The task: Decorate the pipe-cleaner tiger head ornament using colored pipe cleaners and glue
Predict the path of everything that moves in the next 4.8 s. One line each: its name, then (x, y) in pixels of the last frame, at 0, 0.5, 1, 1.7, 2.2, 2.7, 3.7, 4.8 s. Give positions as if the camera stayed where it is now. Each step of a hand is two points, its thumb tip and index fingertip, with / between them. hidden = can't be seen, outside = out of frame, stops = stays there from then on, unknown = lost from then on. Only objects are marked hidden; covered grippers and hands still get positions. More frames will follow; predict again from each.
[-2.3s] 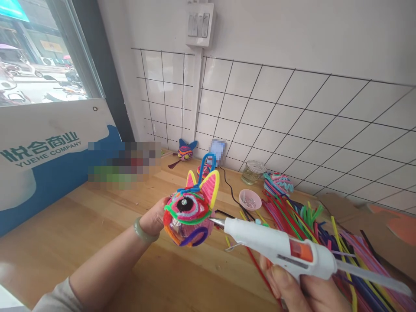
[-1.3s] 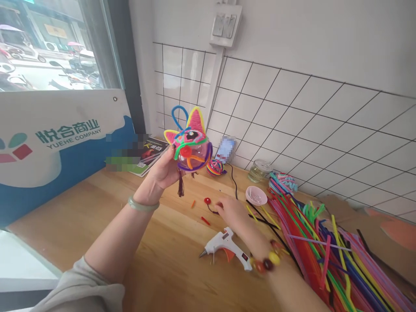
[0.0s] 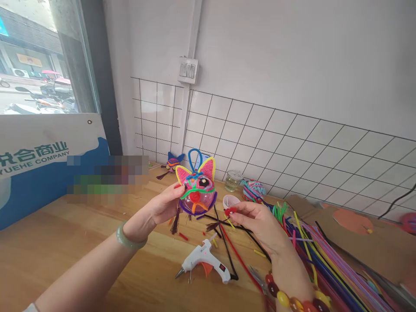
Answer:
pipe-cleaner tiger head ornament: (198, 192) (206, 217) (206, 219) (207, 226) (210, 228) (210, 226) (212, 225) (213, 224)
red bead with dark tassel: (229, 212) (235, 219) (232, 225) (231, 228) (232, 228) (232, 227) (234, 224) (235, 223)
left hand: (185, 189)/(198, 183) (186, 215)/(208, 201) (187, 217)/(211, 203) (189, 225)/(211, 206) (191, 232)/(214, 211) (193, 231)/(214, 211) (194, 236)/(211, 211) (197, 234)/(214, 210)
right hand: (229, 215)/(227, 214) (233, 223)/(229, 222) (232, 223)/(227, 227) (230, 228)/(227, 231) (232, 226)/(227, 230) (231, 225)/(227, 228) (234, 221)/(229, 222) (236, 217)/(229, 222)

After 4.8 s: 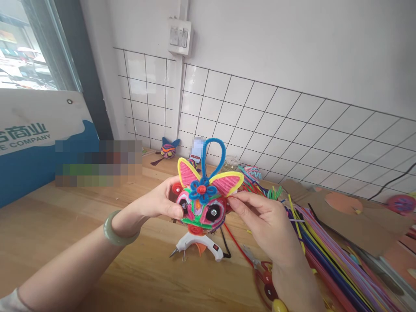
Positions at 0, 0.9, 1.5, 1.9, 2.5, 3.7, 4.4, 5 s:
right hand: (229, 199)/(222, 204) (230, 198)/(222, 204) (229, 199)/(222, 204) (229, 199)/(222, 205) (229, 200)/(222, 207) (228, 200)/(222, 207) (229, 197)/(223, 208) (234, 192)/(233, 215)

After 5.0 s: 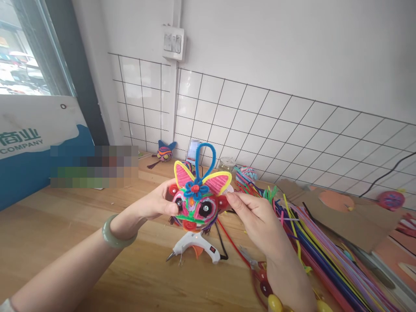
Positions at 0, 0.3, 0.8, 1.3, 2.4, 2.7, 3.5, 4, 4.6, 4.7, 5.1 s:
right hand: (227, 194)/(228, 216) (229, 193)/(227, 215) (227, 194)/(219, 206) (227, 195)/(214, 193) (227, 195)/(216, 202) (225, 195)/(214, 195) stops

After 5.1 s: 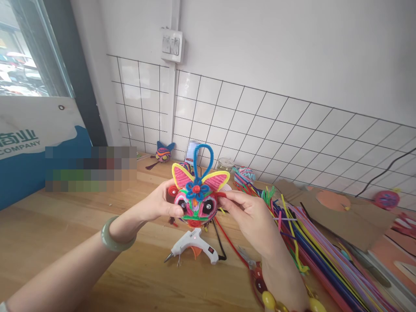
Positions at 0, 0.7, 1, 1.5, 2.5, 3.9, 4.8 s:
pipe-cleaner tiger head ornament: (197, 204) (197, 204) (195, 203) (194, 201) (193, 197) (190, 195) (190, 195)
red bead with dark tassel: (220, 199) (220, 199) (222, 199) (221, 198) (218, 192) (216, 188) (215, 187)
left hand: (182, 215)/(197, 187) (182, 214)/(196, 186) (180, 212)/(197, 186) (179, 210)/(197, 185) (177, 199)/(195, 183) (171, 193)/(192, 181) (171, 197)/(192, 184)
right hand: (220, 198)/(210, 195) (221, 198)/(215, 207) (229, 190)/(247, 214) (231, 191)/(229, 215) (222, 194)/(215, 206) (224, 192)/(213, 200) (220, 196)/(211, 186)

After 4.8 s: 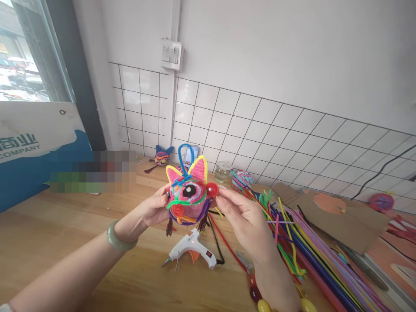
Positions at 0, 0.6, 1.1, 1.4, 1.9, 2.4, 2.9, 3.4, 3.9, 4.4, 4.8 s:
pipe-cleaner tiger head ornament: (187, 198) (191, 200) (194, 205) (208, 194) (201, 190) (186, 198) (183, 200) (183, 188) (184, 188) (180, 191) (181, 192)
white hot glue gun: (189, 243) (189, 243) (189, 243) (189, 243) (189, 243) (189, 243) (189, 243) (189, 243) (188, 244) (238, 213) (231, 215)
red bead with dark tassel: (211, 190) (213, 182) (218, 185) (231, 184) hidden hidden hidden hidden hidden hidden hidden
left hand: (169, 200)/(189, 187) (181, 226)/(189, 207) (183, 234)/(198, 201) (170, 208)/(177, 153) (178, 214)/(188, 189) (182, 215)/(192, 186) (178, 214)/(192, 190) (175, 203)/(185, 184) (172, 200)/(182, 185) (172, 199)/(176, 193) (176, 201)/(178, 196)
right hand: (217, 199)/(208, 189) (199, 235)/(207, 183) (192, 228)/(202, 186) (205, 208)/(223, 174) (205, 205)/(210, 179) (193, 212)/(190, 189) (189, 214)/(185, 189) (208, 219)/(214, 199) (193, 250)/(194, 251) (242, 225)/(238, 229) (229, 231)/(225, 220)

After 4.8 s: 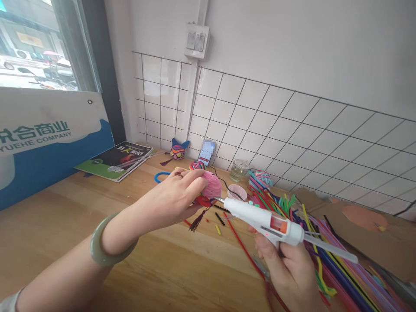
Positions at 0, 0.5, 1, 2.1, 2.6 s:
white hot glue gun: (263, 221) (253, 230) (256, 231) (255, 233) (256, 234)
right hand: (258, 237)/(252, 224) (247, 244)/(247, 223) (250, 245)/(251, 223) stops

